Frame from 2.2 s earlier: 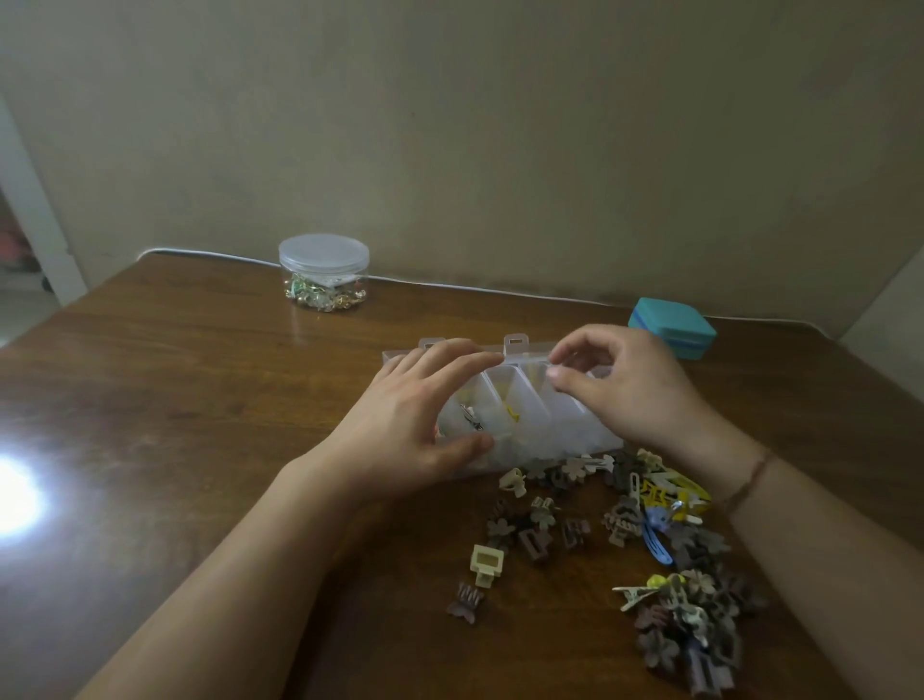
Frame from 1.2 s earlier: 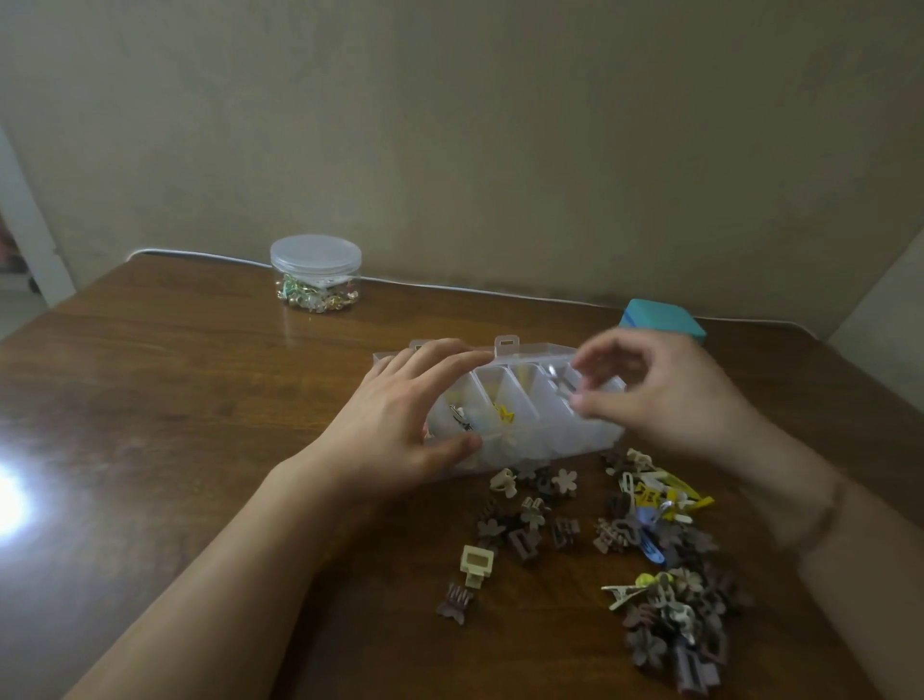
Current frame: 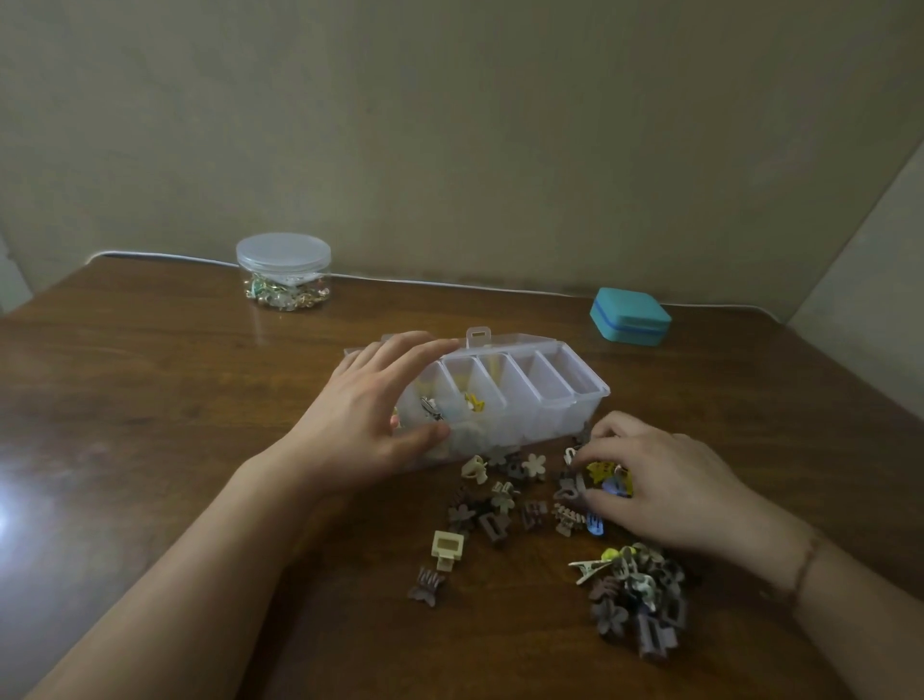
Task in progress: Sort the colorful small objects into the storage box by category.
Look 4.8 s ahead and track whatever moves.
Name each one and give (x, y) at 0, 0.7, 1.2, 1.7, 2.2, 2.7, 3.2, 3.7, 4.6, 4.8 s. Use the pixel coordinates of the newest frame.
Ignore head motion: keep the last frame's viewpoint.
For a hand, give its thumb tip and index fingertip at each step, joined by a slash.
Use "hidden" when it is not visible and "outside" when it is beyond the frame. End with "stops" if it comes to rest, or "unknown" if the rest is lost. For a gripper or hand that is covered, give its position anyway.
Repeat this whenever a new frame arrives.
small white snap clip: (572, 458) (511, 359) (471, 396) (471, 396) hidden hidden hidden hidden hidden hidden
yellow star hair clip: (601, 472) (601, 472) (601, 472) (598, 465) (464, 378) hidden hidden hidden hidden hidden
long yellow hair clip: (641, 463) (641, 463) (641, 463) (641, 463) (641, 463) (647, 449) (652, 434) hidden hidden hidden
pale green slim hair clip: hidden hidden hidden hidden hidden hidden hidden (628, 475) (589, 434) (500, 361)
left hand: (451, 422)/(459, 340) (450, 421)/(455, 336) (449, 422)/(455, 337) (450, 422)/(456, 340) (449, 422)/(455, 338) (448, 421)/(456, 338) (445, 428)/(455, 338) (425, 422)/(429, 304) (422, 434)/(433, 308) (433, 438)/(425, 299)
right hand: (569, 489)/(555, 454) (511, 369)/(506, 333) (602, 403)/(603, 399) (573, 470)/(580, 452) (485, 352)/(483, 348) (622, 459)/(619, 438) (636, 422)/(624, 405) (487, 337)/(484, 328) (596, 446)/(599, 435) (508, 377)/(508, 358)

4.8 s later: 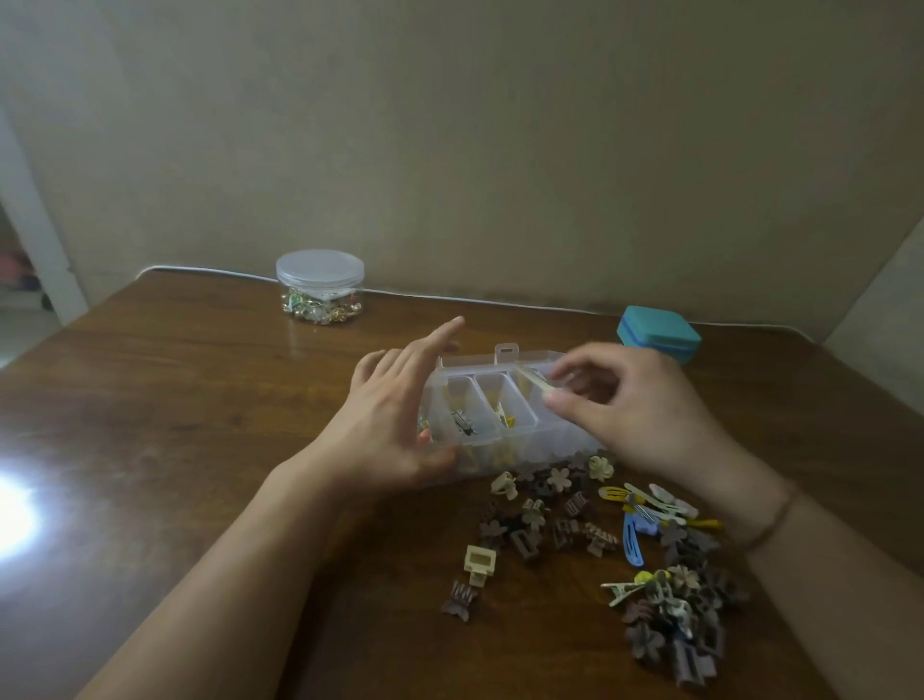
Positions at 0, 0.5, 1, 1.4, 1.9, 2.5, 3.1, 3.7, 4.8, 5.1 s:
pale green slim hair clip: (536, 380) (425, 405) (426, 404) hidden hidden hidden hidden hidden hidden hidden
yellow oval snap clip: (615, 494) (615, 494) (615, 494) (619, 505) (506, 397) hidden hidden hidden hidden hidden
blue snap hair clip: (632, 541) (632, 541) (632, 541) (632, 541) (632, 541) (631, 544) (494, 389) hidden hidden hidden
left hand: (467, 454)/(461, 317) (469, 446)/(449, 309) (462, 402)/(454, 333) (429, 359)/(456, 370) (475, 430)/(473, 359) (476, 433)/(469, 362) (411, 377)/(439, 319) (457, 384)/(465, 347) (442, 368)/(459, 339) (447, 372)/(463, 342)
right hand: (542, 395)/(542, 377) (577, 382)/(570, 377) (614, 481)/(602, 469) (596, 501)/(594, 491) (505, 371)/(503, 360) (620, 541)/(600, 509) (503, 413)/(498, 382) (646, 464)/(638, 449) (557, 396)/(549, 390) (636, 504)/(619, 479)

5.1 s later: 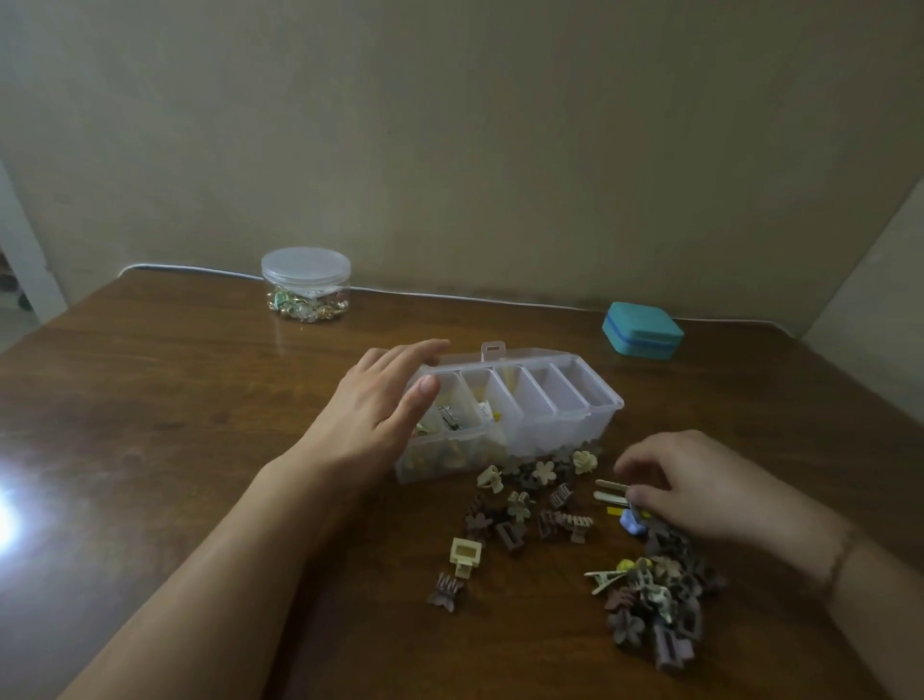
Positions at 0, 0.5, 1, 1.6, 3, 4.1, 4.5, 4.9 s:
cream slim hair clip: (614, 485) (552, 387) hidden hidden hidden hidden hidden hidden
periwinkle flower hair clip: (632, 522) (632, 522) (632, 522) (559, 428) (407, 421) stops
white bar hair clip: (614, 499) (614, 499) (614, 499) (614, 499) (564, 415) (487, 409) stops
thin yellow hair clip: (615, 511) (615, 511) (615, 511) (615, 511) (615, 511) (573, 441) (447, 417) (447, 417)
left hand: (432, 367)/(448, 338) (418, 358)/(442, 334) (422, 365)/(444, 336) (389, 342)/(427, 317) (405, 343)/(431, 319) (408, 347)/(431, 325) (402, 344)/(428, 320) (412, 353)/(436, 329)
right hand: (619, 495)/(603, 471) (551, 389)/(547, 377) (567, 402)/(559, 395) (553, 442)/(543, 427) (564, 436)/(555, 409) (572, 461)/(566, 445) (493, 370)/(490, 366) (700, 529)/(677, 508)

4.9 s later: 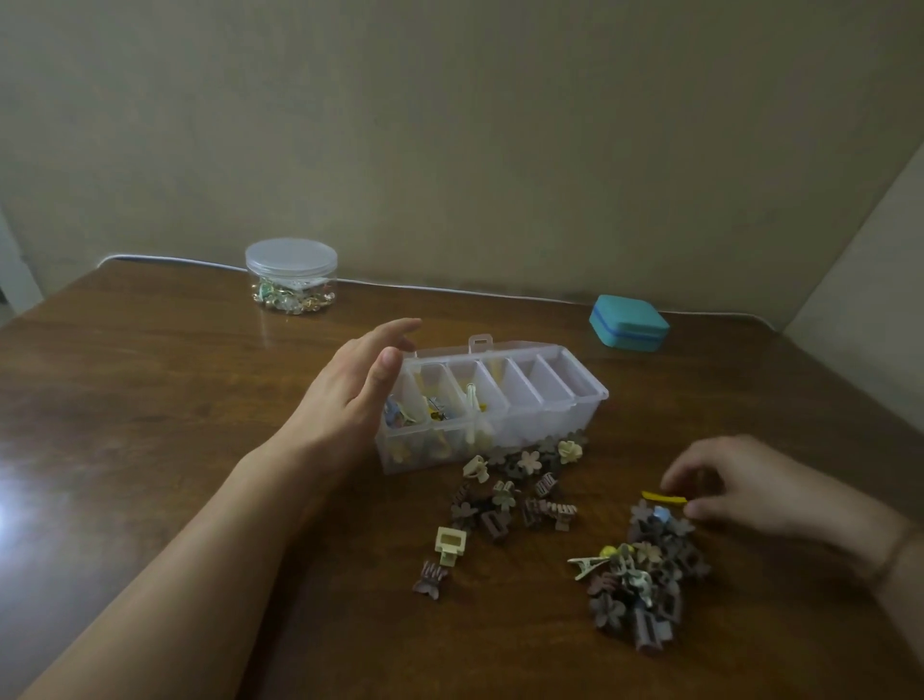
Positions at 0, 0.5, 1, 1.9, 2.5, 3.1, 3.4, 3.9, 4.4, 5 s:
mustard yellow bar clip: (664, 498) (500, 370) (435, 402) (435, 402) hidden hidden hidden hidden hidden hidden
small light blue hair clip: (661, 512) (661, 512) (661, 512) (662, 492) (547, 444) (433, 396) (433, 396) (433, 396) hidden hidden
alligator clip with yellow ornament: (593, 561) (593, 561) (593, 561) (593, 561) (593, 561) (593, 561) (572, 555) (486, 389) (437, 407) (437, 407)
left hand: (397, 343)/(422, 320) (374, 329)/(411, 312) (384, 333)/(413, 315) (391, 339)/(417, 319) (388, 334)/(412, 311) (395, 338)/(416, 315) (398, 339)/(418, 318) (400, 342)/(418, 318) (403, 346)/(420, 321) (439, 380)/(441, 340)
right hand: (682, 516)/(660, 496) (504, 383)/(499, 370) (625, 470)/(587, 458) (673, 490)/(634, 432) (440, 384)/(399, 352) (562, 490)/(555, 481) (555, 558)/(532, 528) (455, 363)/(459, 338) (538, 450)/(527, 434) (658, 485)/(635, 464)

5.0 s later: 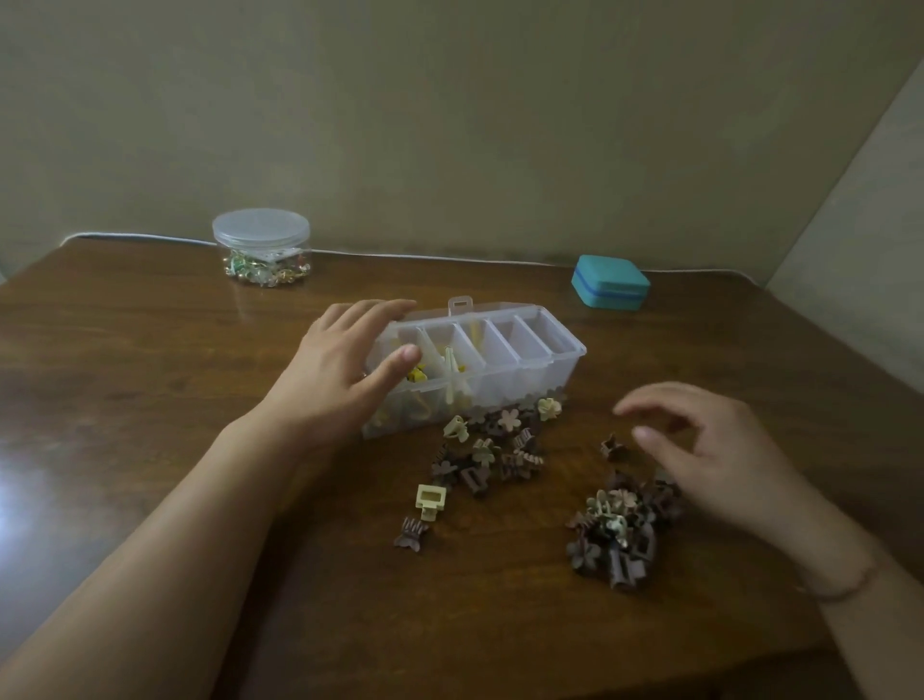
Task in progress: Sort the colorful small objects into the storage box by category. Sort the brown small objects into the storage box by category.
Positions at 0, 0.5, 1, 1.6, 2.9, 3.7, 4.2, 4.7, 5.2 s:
clear compartment storage box: (468, 369) (471, 368) (460, 361) (412, 385) stops
brown flower claw clip: (443, 469) (443, 469) (443, 469) (443, 469) (443, 469) (443, 469) (426, 368) hidden hidden
left hand: (410, 340)/(414, 302) (456, 403)/(453, 370) (420, 387)/(417, 357) (425, 361)/(392, 309) (408, 413)/(392, 313) stops
right hand: (631, 433)/(607, 413) (658, 507)/(650, 479) (658, 503)/(652, 469) (554, 481)/(529, 447) (405, 531)/(373, 506) (438, 455)/(422, 434) (435, 358)/(432, 357) (440, 474)/(421, 471) (447, 391)/(442, 393)

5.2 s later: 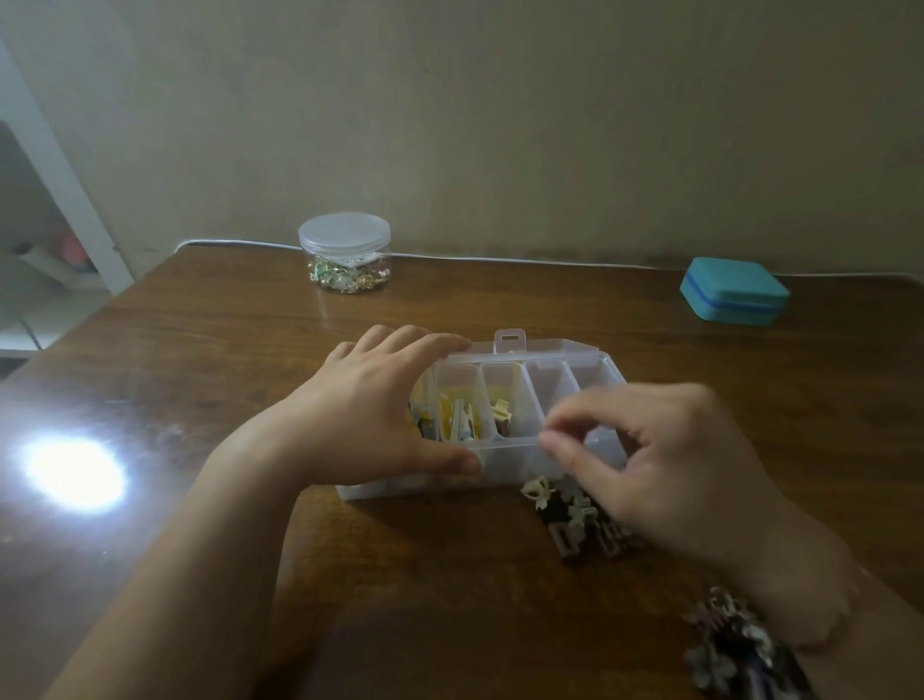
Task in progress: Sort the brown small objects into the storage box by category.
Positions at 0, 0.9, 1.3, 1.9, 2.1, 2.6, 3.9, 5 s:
brown rectangular claw clip: (564, 538) (563, 536) (537, 437) (497, 407) (497, 407) hidden hidden hidden
dark brown claw clip: (553, 511) (553, 511) (553, 511) (552, 517) (528, 536) (502, 411) (502, 411) hidden
beige flower claw clip: (588, 486) (588, 486) (588, 486) (588, 486) (588, 486) (588, 486) (588, 486) (509, 407)
right hand: (536, 442)/(529, 440) (538, 534)/(520, 499) (522, 461)/(507, 432) (523, 533)/(495, 499) (523, 551)/(515, 539) (544, 415)/(534, 398) (541, 407)/(536, 397) (529, 411)/(520, 372)

